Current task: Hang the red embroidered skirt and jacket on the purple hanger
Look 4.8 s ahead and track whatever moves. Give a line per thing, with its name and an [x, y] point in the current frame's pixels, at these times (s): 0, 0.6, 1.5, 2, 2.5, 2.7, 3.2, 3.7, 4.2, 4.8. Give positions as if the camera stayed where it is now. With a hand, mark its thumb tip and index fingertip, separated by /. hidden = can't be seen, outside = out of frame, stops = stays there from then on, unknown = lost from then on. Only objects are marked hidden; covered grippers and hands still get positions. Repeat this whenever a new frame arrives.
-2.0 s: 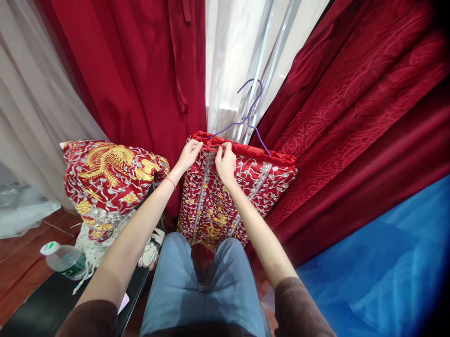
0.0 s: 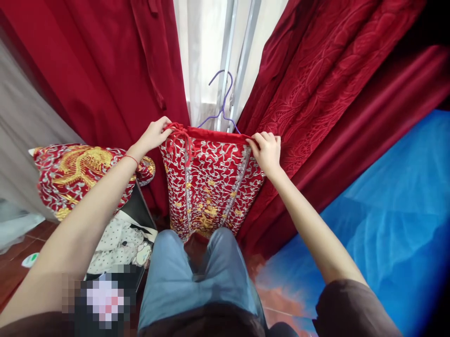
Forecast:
red embroidered skirt: [210, 183] [210, 190] [236, 190] [236, 190] [217, 187] [211, 187] [203, 182] stops
red and gold embroidered jacket: [81, 174] [72, 182] [165, 210] [193, 201] [156, 164] [154, 162] [147, 157] [145, 157] [141, 156] [135, 156]
left hand: [174, 130]/[174, 128] [142, 171]/[138, 170] [176, 138]/[182, 138] [187, 163]/[189, 161] [156, 118]/[151, 125] [153, 123]/[147, 130] [148, 121]/[142, 129] [162, 130]/[152, 134] [165, 129]/[156, 137] [165, 132]/[158, 137]
right hand: [249, 139]/[250, 142] [180, 167]/[177, 162] [194, 151]/[193, 155] [202, 157]/[204, 161] [188, 128]/[190, 119] [185, 133]/[194, 135] [189, 142]/[201, 152] [185, 139]/[193, 148] [183, 140]/[167, 132] [168, 131]/[175, 134]

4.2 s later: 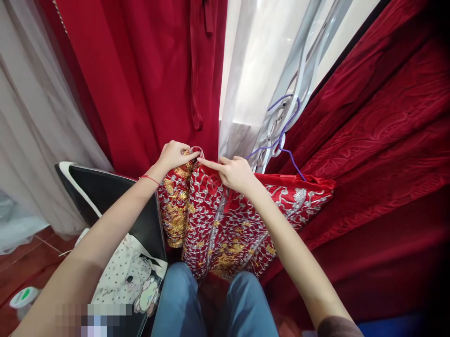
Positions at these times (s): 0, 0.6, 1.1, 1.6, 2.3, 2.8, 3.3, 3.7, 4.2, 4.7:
red and gold embroidered jacket: [177, 197] [177, 198] [179, 199] [181, 186] [176, 202] [176, 186] [180, 205] [205, 227] [212, 221] [183, 195]
left hand: [198, 152]/[185, 159] [197, 154]/[188, 159] [204, 155]/[199, 156] [197, 141]/[185, 131] [179, 161]/[183, 160] [172, 133]/[169, 139] [197, 162]/[180, 168] [234, 170]/[221, 179] [210, 182]/[202, 165] [201, 143]/[204, 146]
right hand: [219, 168]/[200, 156] [202, 155]/[206, 157] [211, 152]/[221, 146] [237, 126]/[233, 122] [235, 148]/[230, 148] [238, 163]/[239, 161] [237, 156]/[237, 155] [246, 145]/[242, 146] [251, 149]/[244, 148] [251, 150]/[242, 153]

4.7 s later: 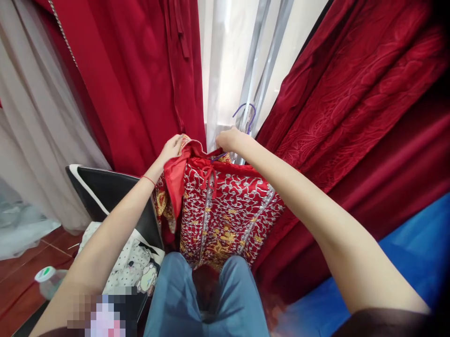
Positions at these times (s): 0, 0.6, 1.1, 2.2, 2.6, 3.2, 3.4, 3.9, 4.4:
red and gold embroidered jacket: [172, 185] [175, 203] [179, 193] [188, 173] [194, 193] [200, 204] [193, 199] [197, 207] [202, 207]
left hand: [185, 144]/[188, 146] [190, 158]/[192, 162] [193, 150]/[195, 155] [186, 188]/[180, 191] [216, 208]/[206, 217] [189, 172]/[182, 165] [184, 162]/[184, 162] [221, 162]/[215, 165] [231, 149]/[226, 154]
right hand: [223, 147]/[219, 150] [216, 154]/[217, 148] [216, 160]/[211, 157] [217, 147]/[215, 148] [219, 151]/[213, 150] [219, 150]/[212, 150] [219, 150]/[213, 151] [221, 156]/[217, 156] [259, 159]/[249, 168]

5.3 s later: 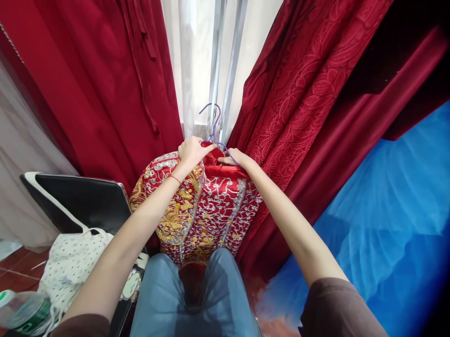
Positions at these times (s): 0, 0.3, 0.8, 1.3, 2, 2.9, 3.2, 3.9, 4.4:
red embroidered skirt: [218, 211] [218, 211] [218, 211] [218, 211] [218, 211] [205, 218] [209, 222] [214, 222] [219, 227]
red and gold embroidered jacket: [176, 201] [176, 200] [175, 201] [169, 197] [171, 200] [169, 182] [173, 183] [177, 184] [183, 183]
left hand: [216, 144]/[203, 150] [212, 143]/[200, 149] [207, 144]/[197, 152] [196, 144]/[188, 148] [219, 161]/[214, 141] [241, 196]/[229, 184] [239, 189]/[227, 186] [241, 179]/[239, 180] [235, 177]/[234, 179]
right hand: [218, 165]/[221, 166] [233, 153]/[233, 152] [237, 166]/[241, 165] [254, 137]/[248, 136] [258, 176]/[257, 169] [254, 183]/[249, 192] [242, 190]/[242, 195] [260, 197]/[259, 194] [248, 212]/[250, 206]

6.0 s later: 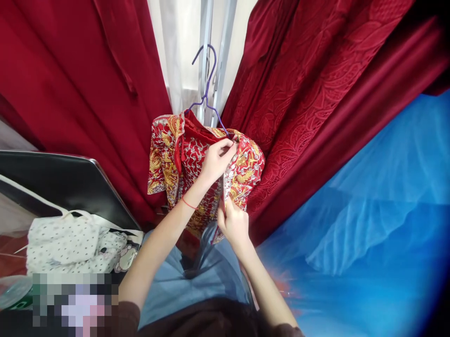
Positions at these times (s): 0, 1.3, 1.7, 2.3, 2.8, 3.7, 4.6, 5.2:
red embroidered skirt: [195, 168] [195, 168] [195, 168] [195, 168] [195, 168] [195, 168] [212, 188] [193, 177]
red and gold embroidered jacket: [204, 159] [196, 171] [194, 160] [193, 168] [190, 164] [187, 171] [197, 159] [199, 171]
left hand: [239, 139]/[239, 151] [181, 118]/[176, 125] [180, 90]/[176, 104] [185, 112]/[174, 126] [177, 108]/[165, 121] [192, 130]/[186, 118] [223, 133]/[227, 134] [187, 135]/[186, 125]
right hand: [223, 205]/[220, 204] [235, 135]/[247, 124] [258, 99]/[255, 110] [240, 187]/[239, 191] [171, 186]/[176, 191] [258, 150]/[255, 152] [259, 149]/[256, 157] [223, 149]/[221, 124]

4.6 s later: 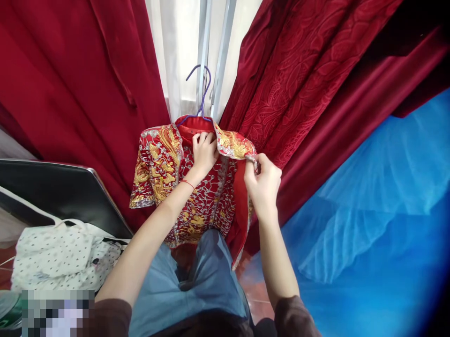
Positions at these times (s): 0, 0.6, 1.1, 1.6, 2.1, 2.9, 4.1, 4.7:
red embroidered skirt: [207, 197] [189, 186] stops
red and gold embroidered jacket: [193, 168] [196, 179] [192, 178] [188, 175] [181, 177] [188, 176] [185, 179] [191, 180]
left hand: [220, 143]/[223, 144] [185, 145]/[184, 135] [182, 129]/[181, 132] [166, 141]/[161, 131] [151, 127]/[143, 133] [144, 139]/[133, 146] [143, 148]/[124, 148] [149, 150]/[132, 151]
right hand: [252, 160]/[250, 167] [219, 159]/[217, 136] [218, 141]/[216, 140] [237, 155]/[239, 144] [249, 152]/[235, 161] [246, 157]/[249, 157] [239, 206]/[252, 200] [250, 221]/[253, 216]

